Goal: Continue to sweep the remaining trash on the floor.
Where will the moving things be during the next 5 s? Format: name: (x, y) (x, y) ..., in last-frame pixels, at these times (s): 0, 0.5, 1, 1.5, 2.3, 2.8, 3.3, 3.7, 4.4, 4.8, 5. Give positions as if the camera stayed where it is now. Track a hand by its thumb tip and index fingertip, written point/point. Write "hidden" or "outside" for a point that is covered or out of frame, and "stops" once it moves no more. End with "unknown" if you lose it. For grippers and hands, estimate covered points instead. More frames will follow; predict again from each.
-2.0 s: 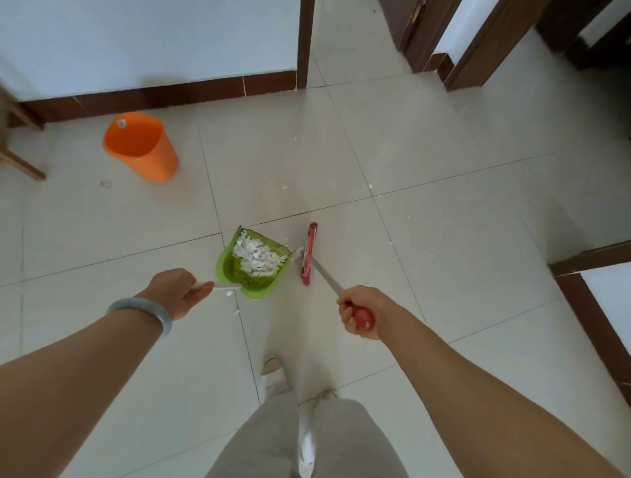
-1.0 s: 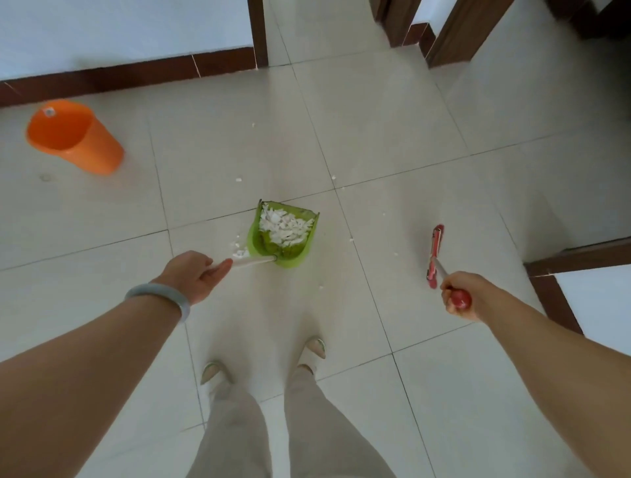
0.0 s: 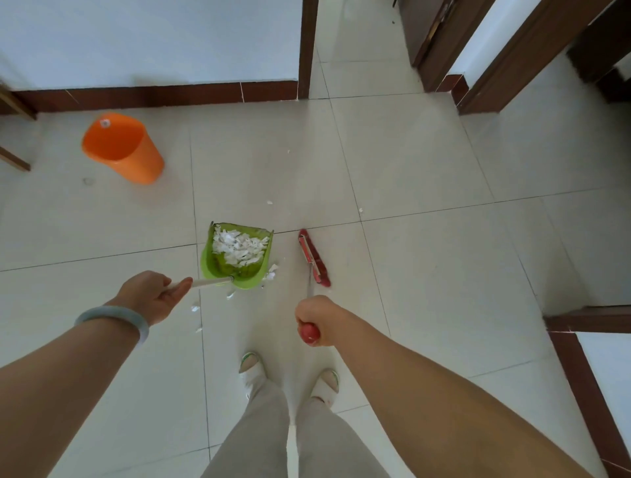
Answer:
green long-handled dustpan: (238, 255) (181, 250) (212, 253) (196, 227) (264, 171) (262, 151) (198, 142) (201, 124) (176, 121) (141, 183) (113, 219)
red broom with metal handle: (313, 264) (278, 261) (306, 304) (238, 251) (385, 170) (309, 164) (272, 129) (295, 72) (243, 87) (203, 168) (186, 198)
pile of white paper scraps: (240, 246) (183, 242) (215, 246) (199, 219) (265, 163) (261, 143) (198, 134) (199, 118) (173, 114) (137, 175) (108, 211)
left hand: (188, 279)/(161, 304) (150, 267)/(121, 287) (171, 265)/(142, 283) (160, 242)/(133, 261) (228, 187)/(210, 209) (223, 168)/(211, 192) (166, 165)/(155, 191) (176, 149)/(167, 170) (154, 153)/(149, 177) (107, 220)/(105, 253) (80, 255)/(73, 290)
right hand: (303, 321)/(296, 317) (304, 328)/(298, 321) (302, 353)/(298, 341) (266, 297)/(269, 291) (401, 200)/(395, 194) (331, 211)/(324, 208) (305, 169)/(298, 170) (318, 101)/(314, 98) (277, 114)/(272, 114) (267, 185)/(268, 190) (254, 200)/(254, 204)

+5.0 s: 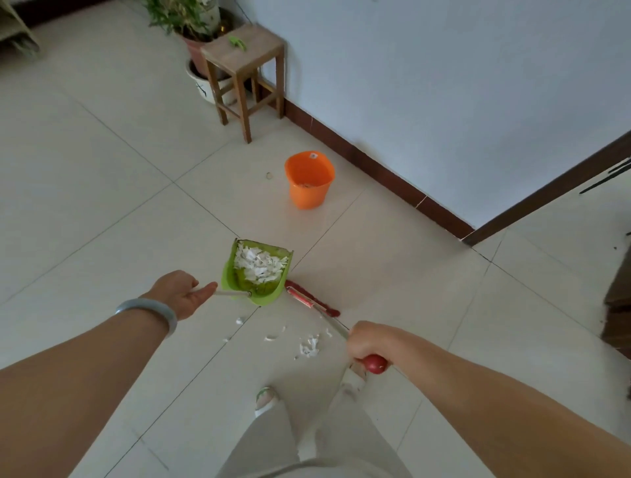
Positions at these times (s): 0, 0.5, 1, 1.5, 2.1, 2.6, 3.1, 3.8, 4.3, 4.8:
green long-handled dustpan: (256, 272) (177, 291) (168, 323) (184, 312) (86, 357) (97, 387) (189, 356) (276, 346) (286, 373) (294, 445)
red broom with metal handle: (314, 303) (254, 255) (265, 292) (265, 302) (157, 379) (191, 372) (281, 350) (337, 328) (358, 323) (347, 359)
pile of white paper scraps: (259, 264) (178, 282) (166, 314) (181, 305) (82, 348) (96, 378) (189, 347) (277, 338) (290, 364) (299, 436)
left hand: (215, 282)/(188, 302) (118, 341)/(93, 378) (139, 363)/(121, 405) (148, 361)/(137, 402) (29, 430)/(13, 476) (48, 441)/outside (148, 400)/(124, 442) (237, 383)/(217, 421) (251, 426)/(234, 462) outside
right hand: (361, 359)/(357, 360) (298, 296)/(298, 290) (350, 309)/(343, 305) (353, 310)/(350, 311) (270, 386)/(275, 391) (320, 379)/(326, 391) (405, 386)/(412, 391) (484, 356)/(479, 362) (440, 354)/(426, 341) (445, 449)/(443, 444)

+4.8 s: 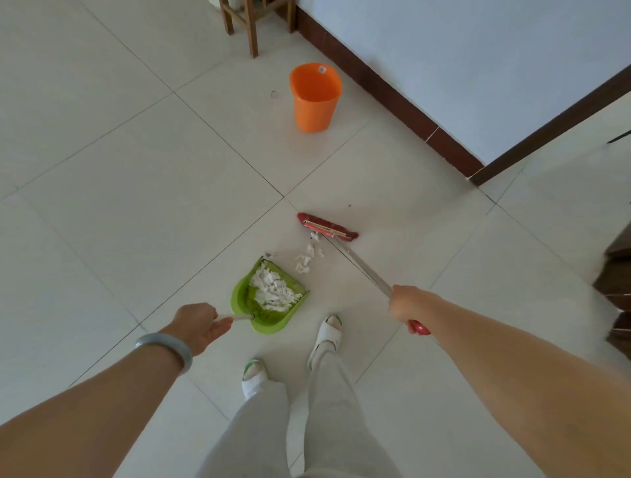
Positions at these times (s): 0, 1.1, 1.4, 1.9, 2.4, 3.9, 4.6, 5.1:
green long-handled dustpan: (268, 297) (272, 323) (289, 310) (298, 296) (282, 325) (214, 410) (224, 399) (207, 427)
red broom with metal handle: (327, 232) (303, 288) (350, 231) (364, 213) (314, 301) (275, 357) (247, 368) (217, 424)
pile of white paper scraps: (273, 290) (276, 316) (292, 305) (301, 290) (285, 320) (219, 403) (228, 389) (209, 425)
left hand: (236, 324)/(222, 321) (262, 302)/(251, 322) (274, 296)/(263, 309) (272, 290)/(266, 301) (249, 336)/(242, 324) (202, 415)/(179, 433) (209, 393)/(193, 407) (190, 412)/(176, 437)
right hand: (409, 311)/(409, 311) (414, 385)/(387, 348) (424, 301)/(413, 295) (412, 261)/(412, 261) (386, 399)/(373, 369) (323, 477)/(312, 461) outside/(299, 464) outside

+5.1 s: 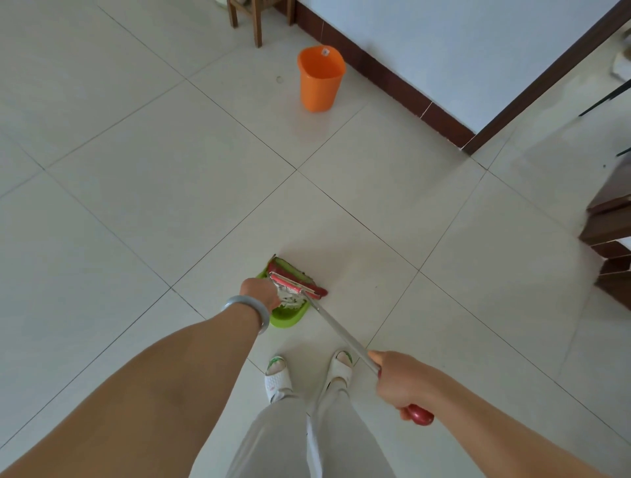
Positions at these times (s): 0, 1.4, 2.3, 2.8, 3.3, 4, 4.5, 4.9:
green long-handled dustpan: (287, 298) (270, 363) (262, 365) (258, 365) (257, 368) (220, 404) (201, 419) (186, 427)
red broom with metal handle: (300, 286) (310, 297) (302, 329) (306, 305) (264, 348) (265, 349) (222, 390) (177, 422)
pile of white paper scraps: (289, 296) (273, 358) (264, 361) (261, 360) (258, 362) (223, 399) (204, 412) (186, 427)
left hand: (271, 288)/(264, 303) (232, 374)/(227, 365) (241, 361)/(221, 373) (238, 357)/(223, 370) (240, 356)/(221, 369) (197, 401)/(171, 419) (178, 411)/(147, 432) (159, 425)/(125, 451)
right hand: (389, 379)/(366, 353) (410, 350)/(391, 335) (371, 429)/(353, 406) (393, 397)/(374, 365) (376, 450)/(346, 423) (367, 466)/(346, 421) outside/(288, 463) outside

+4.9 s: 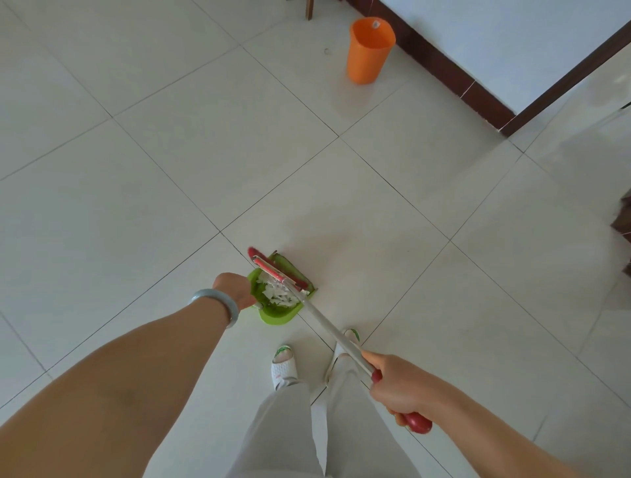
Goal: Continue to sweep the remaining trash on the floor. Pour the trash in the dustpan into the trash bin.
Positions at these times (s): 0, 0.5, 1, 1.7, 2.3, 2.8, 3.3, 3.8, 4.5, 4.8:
green long-handled dustpan: (280, 292) (246, 309) (245, 309) (233, 318) (218, 335) (217, 339) (227, 324) (245, 249) (324, 121) (343, 74)
red broom with metal handle: (282, 276) (273, 269) (278, 281) (276, 291) (259, 277) (223, 315) (231, 305) (252, 225) (338, 89) (365, 30)
pile of white paper scraps: (280, 292) (250, 304) (249, 303) (238, 313) (222, 329) (221, 333) (230, 321) (250, 244) (326, 116) (346, 69)
left hand: (257, 290)/(236, 298) (223, 304)/(203, 315) (209, 313)/(211, 310) (184, 322)/(181, 315) (182, 343)/(171, 358) (188, 343)/(163, 361) (198, 326)/(170, 343) (219, 251)/(190, 263) (293, 113)/(273, 115) (304, 58)/(305, 47)
right hand: (384, 381)/(355, 354) (373, 362)/(350, 342) (346, 375)/(331, 350) (351, 392)/(333, 360) (332, 356)/(324, 345) (317, 399)/(298, 371) (323, 391)/(304, 359) (346, 312)/(330, 278) (421, 171)/(400, 167) (453, 107)/(429, 105)

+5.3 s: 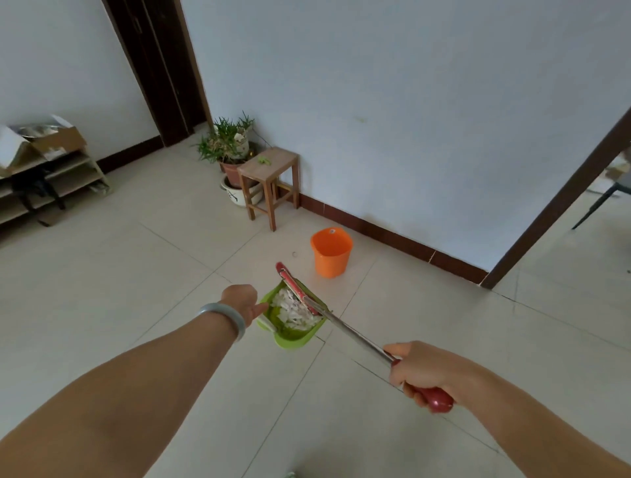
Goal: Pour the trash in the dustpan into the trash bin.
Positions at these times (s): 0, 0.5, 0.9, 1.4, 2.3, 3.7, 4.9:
green long-handled dustpan: (293, 314) (308, 224) (334, 189) (336, 178) (340, 172) (342, 182) (337, 184)
red broom with metal handle: (306, 297) (321, 207) (349, 175) (361, 172) (364, 169) (370, 186) (364, 191)
pile of white paper scraps: (296, 309) (310, 222) (336, 188) (339, 180) (343, 177) (344, 191) (338, 212)
left hand: (268, 299)/(246, 304) (289, 211)/(271, 216) (314, 173)/(310, 186) (322, 178)/(321, 179) (324, 175)/(327, 179) (321, 202)/(324, 204) (330, 228)/(330, 234)
right hand: (398, 379)/(381, 344) (390, 280)/(384, 262) (416, 232)/(408, 220) (418, 226)/(411, 217) (416, 229)/(411, 221) (413, 239)/(410, 233) (404, 233)/(401, 228)

